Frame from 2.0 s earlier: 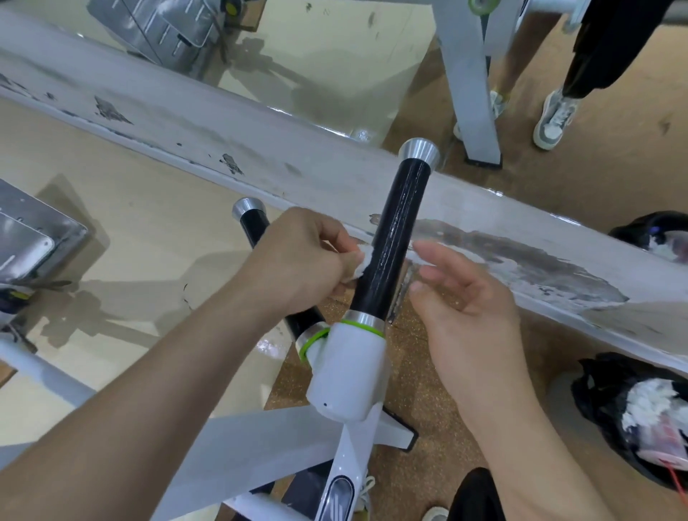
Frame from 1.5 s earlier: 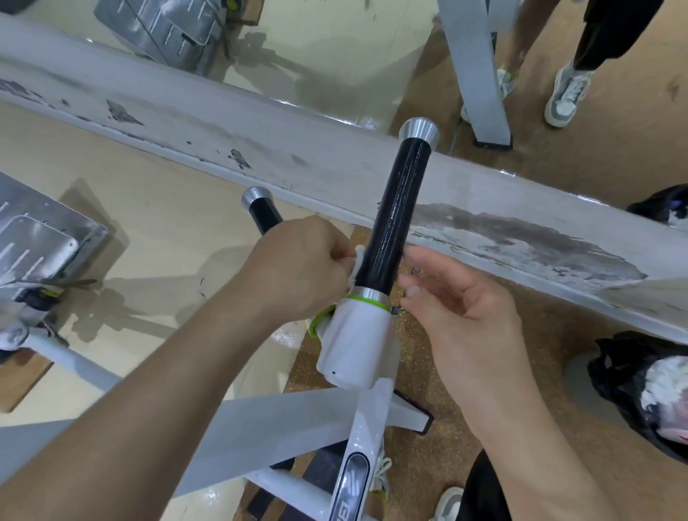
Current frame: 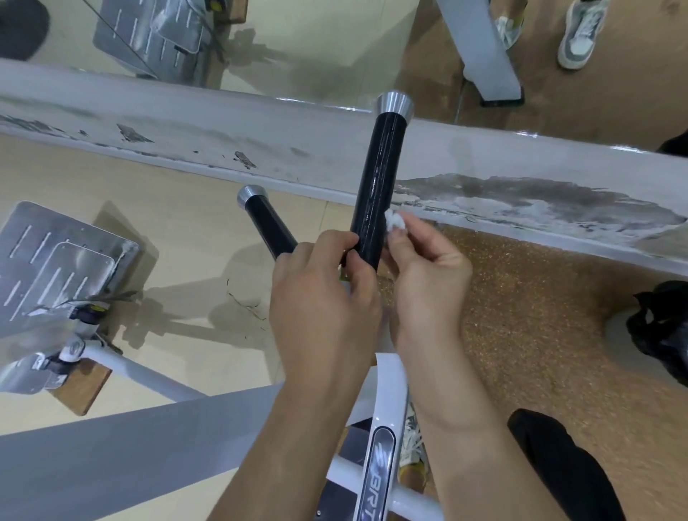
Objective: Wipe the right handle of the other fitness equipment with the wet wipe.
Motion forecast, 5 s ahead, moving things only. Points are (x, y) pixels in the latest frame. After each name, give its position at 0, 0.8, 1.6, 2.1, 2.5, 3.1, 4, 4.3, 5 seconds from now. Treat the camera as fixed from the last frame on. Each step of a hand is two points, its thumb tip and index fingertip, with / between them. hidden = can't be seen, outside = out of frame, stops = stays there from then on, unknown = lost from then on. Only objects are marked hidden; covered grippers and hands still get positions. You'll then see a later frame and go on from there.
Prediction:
white wet wipe: (394, 221) (392, 210) (406, 142) (416, 118) hidden hidden (348, 102) (285, 176) (280, 295)
left hand: (352, 251)/(359, 237) (368, 228)/(374, 196) (370, 229)/(369, 196) (369, 231)/(371, 197) (371, 230)/(369, 198) (372, 229)/(374, 195) (358, 223)/(365, 191) (298, 165)/(313, 177) (302, 282)/(296, 287)
right hand: (389, 229)/(393, 209) (387, 220)/(393, 205) (410, 147)/(410, 139) (416, 129)/(418, 117) (397, 142)/(395, 135) (407, 131)/(393, 113) (368, 94)/(335, 90) (306, 187)/(302, 173) (298, 282)/(283, 297)

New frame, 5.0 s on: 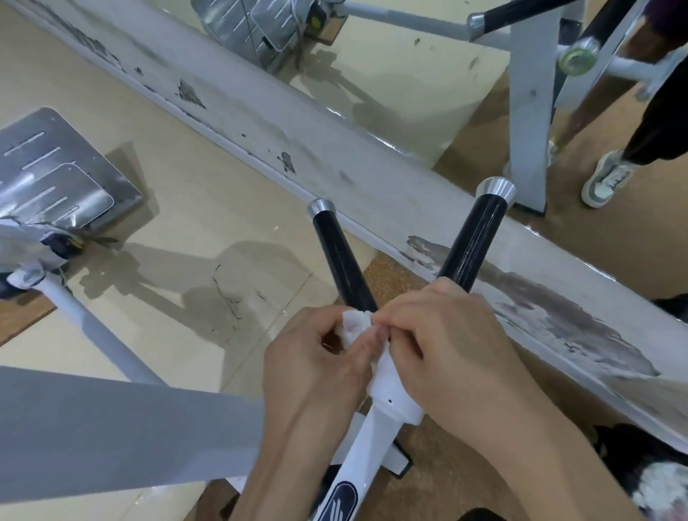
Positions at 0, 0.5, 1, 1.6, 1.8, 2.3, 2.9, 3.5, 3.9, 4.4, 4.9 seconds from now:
white wet wipe: (357, 325) (343, 307) (326, 256) (331, 247) (335, 252) (331, 206) (335, 211) (340, 213) (339, 210) (348, 227) (343, 220)
left hand: (383, 321)/(377, 324) (368, 297)/(372, 292) (338, 253)/(343, 246) (339, 246)/(352, 233) (337, 250)/(339, 233) (319, 200)/(322, 196) (335, 205)/(336, 183) (309, 221)/(332, 202) (346, 232)/(332, 201) (340, 231)/(330, 203) (365, 260)/(335, 208)
right hand: (384, 321)/(359, 329) (375, 303)/(354, 302) (346, 280)/(335, 254) (335, 232)/(329, 239) (329, 245)/(334, 241) (348, 209)/(329, 195) (336, 198)/(332, 203) (327, 212)/(332, 212) (342, 220)/(335, 209) (351, 237)/(344, 225) (352, 234)/(342, 222)

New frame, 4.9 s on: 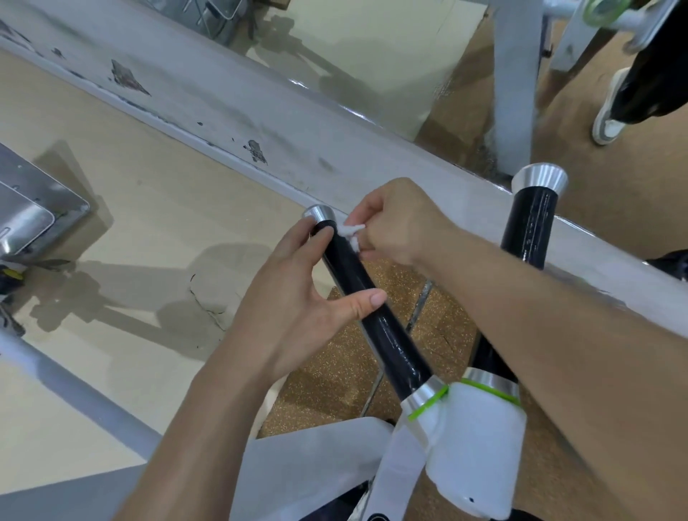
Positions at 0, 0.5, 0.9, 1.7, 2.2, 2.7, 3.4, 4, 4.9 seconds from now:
white wet wipe: (350, 233) (380, 276) (403, 311) (439, 364) (409, 405) (410, 404) (391, 386) (363, 343) (340, 314)
left hand: (398, 295)/(338, 220) (411, 324)/(350, 231) (380, 292)/(388, 266) (467, 369)/(441, 341) (435, 406)/(431, 382) (406, 392)/(393, 375) (400, 378)/(394, 378) (362, 341)/(359, 334) (355, 313)/(347, 306)
right hand: (362, 249)/(350, 236) (374, 289)/(373, 278) (396, 313)/(396, 316) (438, 359)/(428, 363) (420, 372)/(408, 370) (434, 387)/(411, 374) (426, 373)/(407, 360) (390, 359)/(384, 333) (388, 333)/(373, 294)

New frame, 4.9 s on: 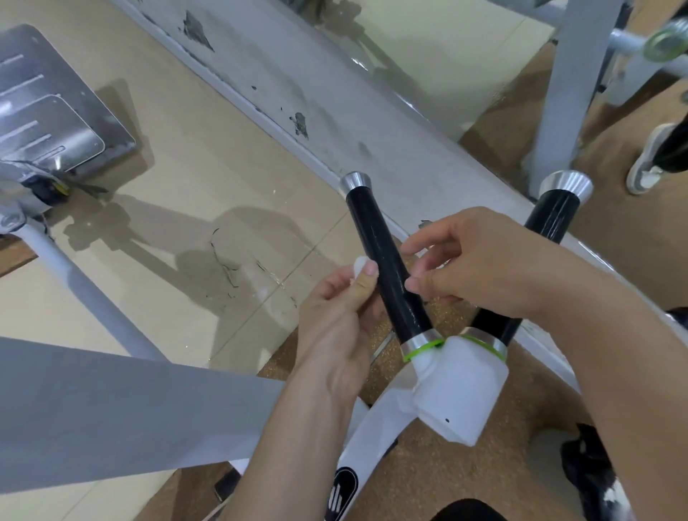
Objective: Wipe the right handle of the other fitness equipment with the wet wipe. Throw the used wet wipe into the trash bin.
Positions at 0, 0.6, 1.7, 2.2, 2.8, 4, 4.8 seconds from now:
white wet wipe: (361, 266) (346, 219) (356, 174) (335, 197) (349, 223) (418, 398) hidden
left hand: (376, 266)/(368, 263) (357, 218)/(348, 220) (370, 161)/(366, 171) (336, 205)/(340, 201) (347, 221)/(349, 211) (405, 406)/(436, 441) unknown
right hand: (403, 283)/(396, 250) (390, 242)/(398, 259) (368, 185)/(373, 167) (364, 186)/(366, 167) (397, 213)/(385, 192) (511, 408)/(481, 370) unknown

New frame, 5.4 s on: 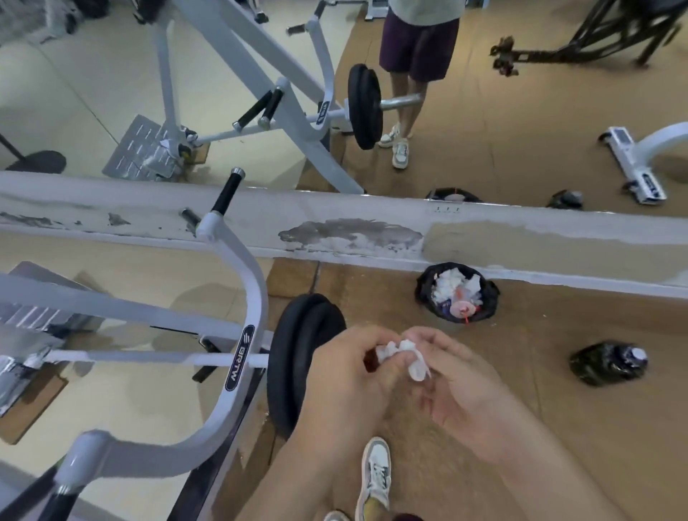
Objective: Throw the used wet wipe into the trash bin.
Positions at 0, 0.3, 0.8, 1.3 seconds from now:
white wet wipe: (404, 357) (482, 357) (520, 243) (501, 227)
left hand: (413, 350)/(413, 348) (494, 361)/(480, 342) (511, 242)/(512, 238) (482, 229)/(481, 224)
right hand: (405, 346)/(398, 343) (491, 373)/(488, 358) (586, 261)/(577, 257) (568, 250)/(562, 242)

